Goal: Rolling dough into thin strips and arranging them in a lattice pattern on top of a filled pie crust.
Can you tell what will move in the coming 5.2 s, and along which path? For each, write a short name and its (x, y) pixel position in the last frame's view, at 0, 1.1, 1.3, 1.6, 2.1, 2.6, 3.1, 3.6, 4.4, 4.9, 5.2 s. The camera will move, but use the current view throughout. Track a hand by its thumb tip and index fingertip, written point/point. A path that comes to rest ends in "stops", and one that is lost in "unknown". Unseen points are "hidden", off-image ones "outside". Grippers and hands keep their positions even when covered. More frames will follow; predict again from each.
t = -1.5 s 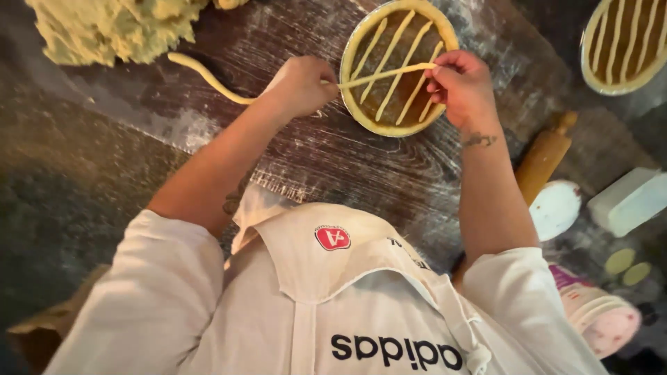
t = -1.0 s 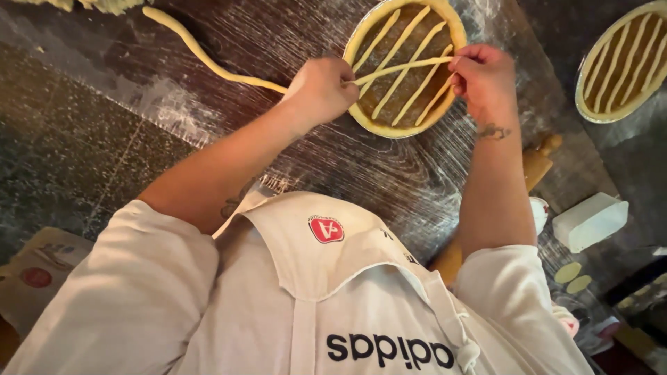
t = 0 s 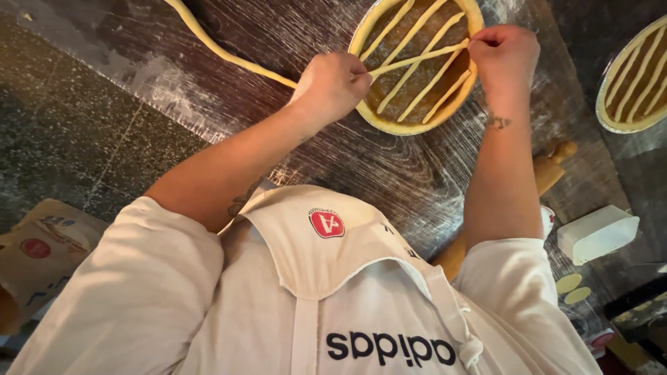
filled pie in foil tin: (416, 64) (416, 64) (416, 64) (416, 64) (416, 64) (416, 64) (416, 64) (416, 64) (416, 64) (424, 62) (426, 48)
thin rolled dough strip: (292, 84) (303, 76) (304, 76) (305, 71) (303, 70) (300, 67) (296, 68) (284, 61) (264, 65) (386, 82) (386, 82)
left hand: (362, 77)/(369, 86) (359, 86)/(361, 96) (359, 87)/(358, 97) (358, 86)/(358, 94) (354, 88)/(355, 93) (360, 90)/(358, 92) (357, 89)/(353, 91) (355, 92)/(351, 93) (356, 159)/(356, 156) (385, 9)/(375, 15) outside
right hand: (474, 43)/(469, 41) (468, 43)/(470, 42) (469, 41)/(472, 41) (478, 42)/(471, 36) (373, 88)/(368, 73) (376, 80)/(373, 76) (374, 84)/(370, 73) (363, 86)/(360, 83) (359, 154)/(349, 151) (495, 80)/(475, 78) (447, 123)/(451, 114)

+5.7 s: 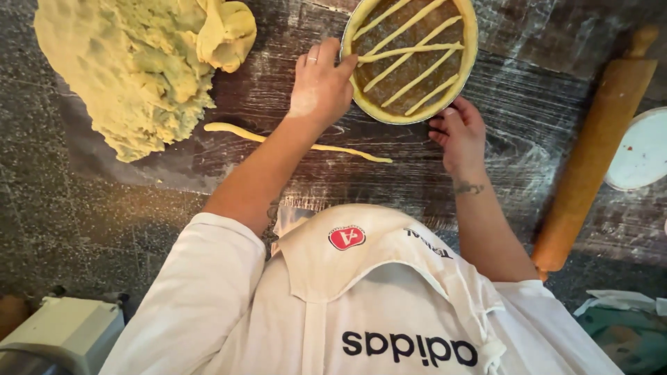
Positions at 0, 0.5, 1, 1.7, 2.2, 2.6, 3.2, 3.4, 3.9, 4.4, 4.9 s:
thin rolled dough strip: (315, 147) (315, 147) (332, 163) (444, 220) (430, 226) (427, 223) (448, 223) (446, 171) (344, 58) (340, 27) (344, 20)
left hand: (341, 76)/(352, 57) (337, 98)/(338, 76) (289, 149)/(291, 131) (381, 197)/(376, 158) (396, 227)/(388, 184) (388, 214)/(386, 175) (352, 155)/(355, 143) (348, 113)/(353, 112) (353, 86)/(353, 83) stops
right hand: (449, 108)/(446, 98) (434, 131)/(437, 120) (379, 165)/(382, 160) (402, 198)/(420, 161) (388, 216)/(399, 178) (390, 210)/(399, 175) (450, 151)/(447, 143) (452, 107)/(453, 106) (449, 84)/(449, 84) (454, 70)/(453, 73) (453, 70)/(451, 74)

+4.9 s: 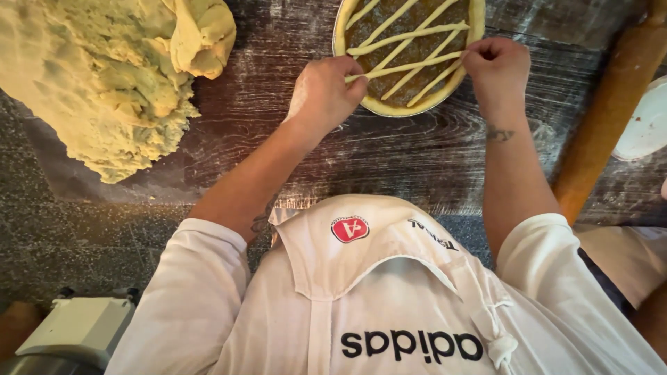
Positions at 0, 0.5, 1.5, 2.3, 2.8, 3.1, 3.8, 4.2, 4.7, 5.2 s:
thin rolled dough strip: (377, 73) (378, 71) (373, 74) (345, 76) (322, 131) (345, 151) (402, 161) (408, 148) (403, 153) (405, 156)
left hand: (358, 79)/(361, 79) (359, 77)/(360, 78) (353, 84)/(352, 81) (345, 79)/(347, 79) (364, 139)/(370, 133) (406, 180)/(407, 163) (399, 203)/(400, 166) (414, 174)/(409, 135) (407, 181)/(399, 141) (414, 195)/(397, 152)
right hand: (464, 52)/(462, 57) (466, 59)/(463, 57) (465, 56)/(469, 52) (357, 72)/(356, 73) (375, 95)/(372, 89) (401, 166)/(400, 157) (406, 191)/(422, 159) (402, 164)/(421, 125) (408, 168)/(441, 130) (412, 173)/(442, 135)

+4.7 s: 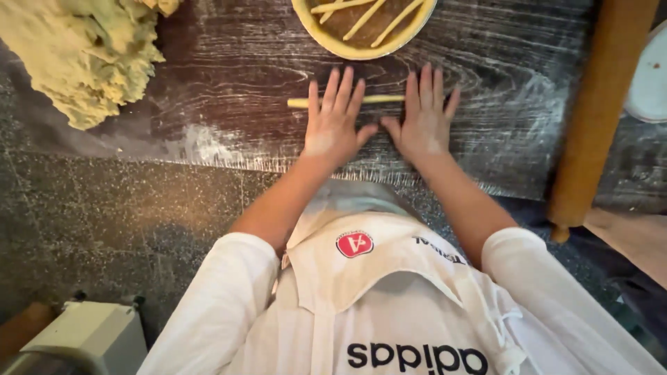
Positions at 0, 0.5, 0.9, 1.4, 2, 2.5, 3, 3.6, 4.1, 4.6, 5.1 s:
thin rolled dough strip: (371, 99) (372, 99) (368, 94) (373, 122) (341, 40) (337, 26) (343, 32) (333, 24) (323, 26) (339, 75) (359, 111)
left hand: (377, 130)/(363, 81) (382, 141)/(360, 92) (389, 136)/(371, 84) (365, 134)/(372, 106) (333, 60)/(335, 51) (329, 32)/(329, 29) (334, 35)/(333, 34) (324, 28)/(327, 30) (319, 26)/(323, 32) (342, 79)/(349, 47) (341, 81)/(345, 43)
right hand: (381, 121)/(412, 74) (384, 124)/(412, 76) (363, 135)/(376, 85) (426, 131)/(430, 113) (419, 24)/(421, 14) (404, 16)/(406, 10) (407, 16)/(409, 9) (389, 7)/(392, 11) (336, 26)/(337, 22) (349, 75)/(345, 58) (375, 136)/(370, 132)

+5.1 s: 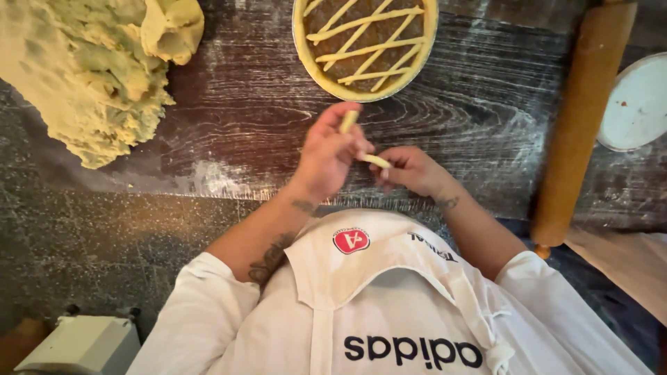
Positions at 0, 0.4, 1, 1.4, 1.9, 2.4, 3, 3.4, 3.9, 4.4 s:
thin rolled dough strip: (367, 156) (386, 160) (389, 145) (382, 172) (385, 171) (386, 174) (388, 179) (417, 177) (344, 10) outside
left hand: (352, 136)/(355, 101) (379, 194)/(372, 155) (397, 180)/(384, 136) (410, 235)/(409, 187) (410, 216)/(405, 171) (407, 231)/(404, 185) (383, 220)/(391, 192) (409, 201)/(415, 186) (307, 29)/(310, 31) outside
right hand: (380, 175)/(375, 170) (391, 187)/(400, 152) (387, 167)/(409, 125) (394, 216)/(409, 178) (405, 199)/(427, 163) (402, 212)/(417, 174) (426, 200)/(432, 175) (452, 178)/(451, 170) (415, 7)/(413, 6) outside

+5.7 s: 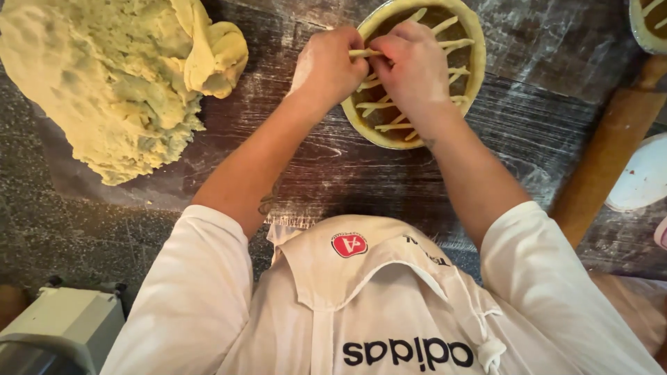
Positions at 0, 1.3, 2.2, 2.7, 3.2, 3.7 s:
thin rolled dough strip: (364, 53) (363, 164) (383, 198) (409, 210) (399, 46) (406, 22)
left hand: (355, 61)/(358, 54) (337, 156)/(335, 141) (383, 236)/(373, 203) (407, 226)/(416, 215) (380, 47)/(377, 47) (381, 29)/(375, 30)
right hand: (377, 55)/(372, 45) (392, 176)/(386, 160) (395, 223)/(402, 198) (425, 216)/(427, 209) (432, 48)/(430, 48) (441, 15)/(440, 12)

